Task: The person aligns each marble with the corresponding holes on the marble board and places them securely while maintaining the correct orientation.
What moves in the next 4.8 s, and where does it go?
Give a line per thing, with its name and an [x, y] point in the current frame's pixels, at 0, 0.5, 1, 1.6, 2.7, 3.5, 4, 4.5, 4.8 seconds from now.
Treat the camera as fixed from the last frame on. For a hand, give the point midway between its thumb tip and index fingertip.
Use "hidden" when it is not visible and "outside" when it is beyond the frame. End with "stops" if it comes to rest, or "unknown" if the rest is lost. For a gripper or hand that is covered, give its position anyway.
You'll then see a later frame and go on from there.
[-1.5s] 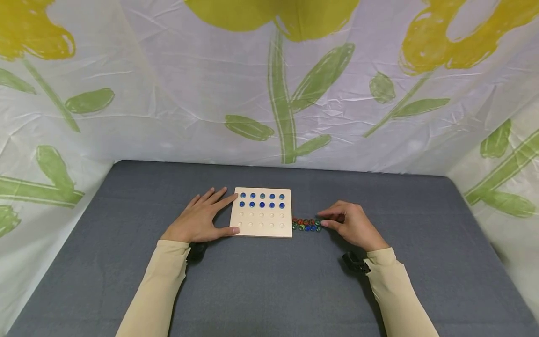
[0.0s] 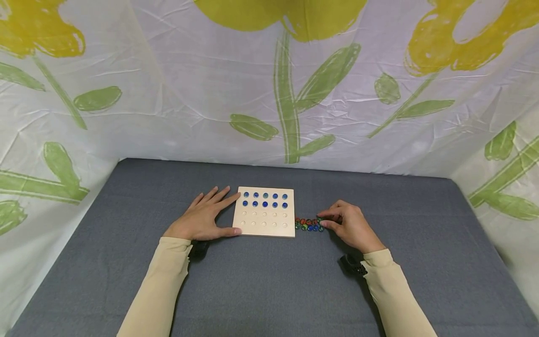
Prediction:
green glass marble: [320, 221] [320, 220] [320, 218] [317, 211] [255, 205] [244, 212] stops
right hand: [315, 220] [315, 219] [316, 218] [312, 212] [251, 207] [238, 211] [239, 211] [251, 201] [261, 199]

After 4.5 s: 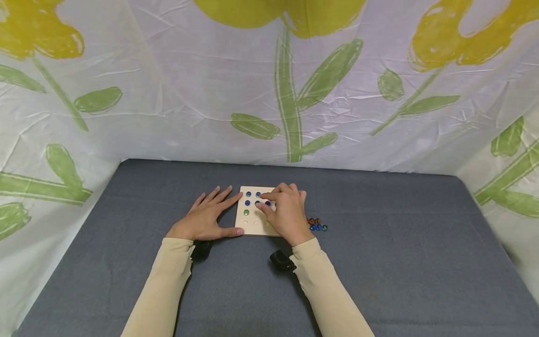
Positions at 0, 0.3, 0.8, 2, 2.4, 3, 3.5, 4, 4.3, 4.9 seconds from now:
green glass marble: [324, 227] [324, 227] [324, 227] [324, 227] [324, 227] [324, 224] [324, 222] [325, 211] [325, 206] [311, 200]
right hand: [253, 200] [263, 198] [294, 204] [321, 216] [319, 222] [318, 223] [318, 223] [320, 213] [318, 207] [306, 203]

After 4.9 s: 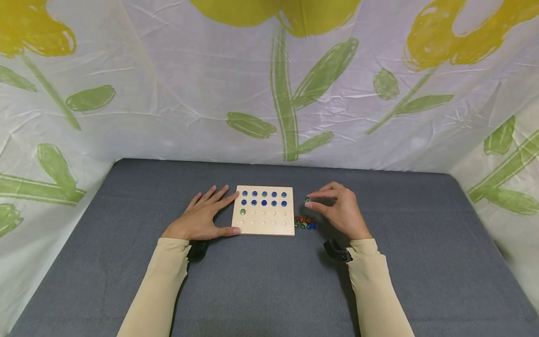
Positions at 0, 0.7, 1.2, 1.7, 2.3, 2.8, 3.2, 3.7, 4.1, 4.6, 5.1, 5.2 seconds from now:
green glass marble: [307, 199] [290, 199] [276, 205] [259, 208] [254, 211] stops
right hand: [302, 202] [285, 201] [270, 206] [254, 209] [249, 210] [248, 210] [248, 210] [257, 208] [273, 206] [297, 203] [315, 206] [316, 208]

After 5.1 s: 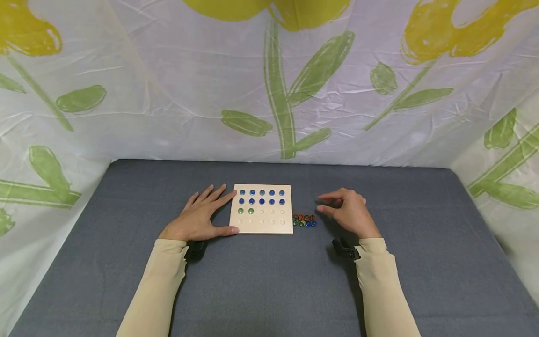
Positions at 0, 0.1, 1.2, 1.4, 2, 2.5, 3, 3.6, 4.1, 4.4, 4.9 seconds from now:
red glass marble: [312, 217] [312, 217] [312, 217] [311, 217] [312, 213] [311, 212] [314, 211] [315, 208] [315, 201] [316, 199] [311, 195]
right hand: [313, 205] [315, 206] [309, 211] [309, 211] [306, 212] [306, 213] [308, 213] [308, 210] [308, 204] [308, 201] [303, 197]

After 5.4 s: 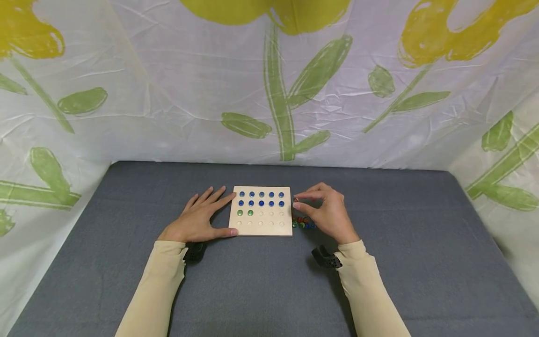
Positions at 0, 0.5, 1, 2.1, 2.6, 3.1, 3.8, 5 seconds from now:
red glass marble: [296, 199] [286, 205] [282, 205] [263, 208] [261, 212] stops
right hand: [289, 202] [280, 207] [276, 207] [258, 210] [255, 213] [254, 212] [269, 204] [306, 208]

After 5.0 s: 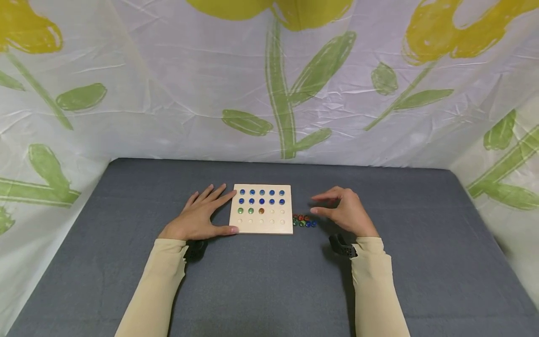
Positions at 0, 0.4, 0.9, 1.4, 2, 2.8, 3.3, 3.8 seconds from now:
blue glass marble: [313, 224] [313, 224] [313, 224] [313, 223] [312, 221] [312, 215] [311, 210] [301, 201]
right hand: [307, 206] [310, 212] [308, 217] [310, 215] [308, 218] [308, 217] [307, 212] [295, 203]

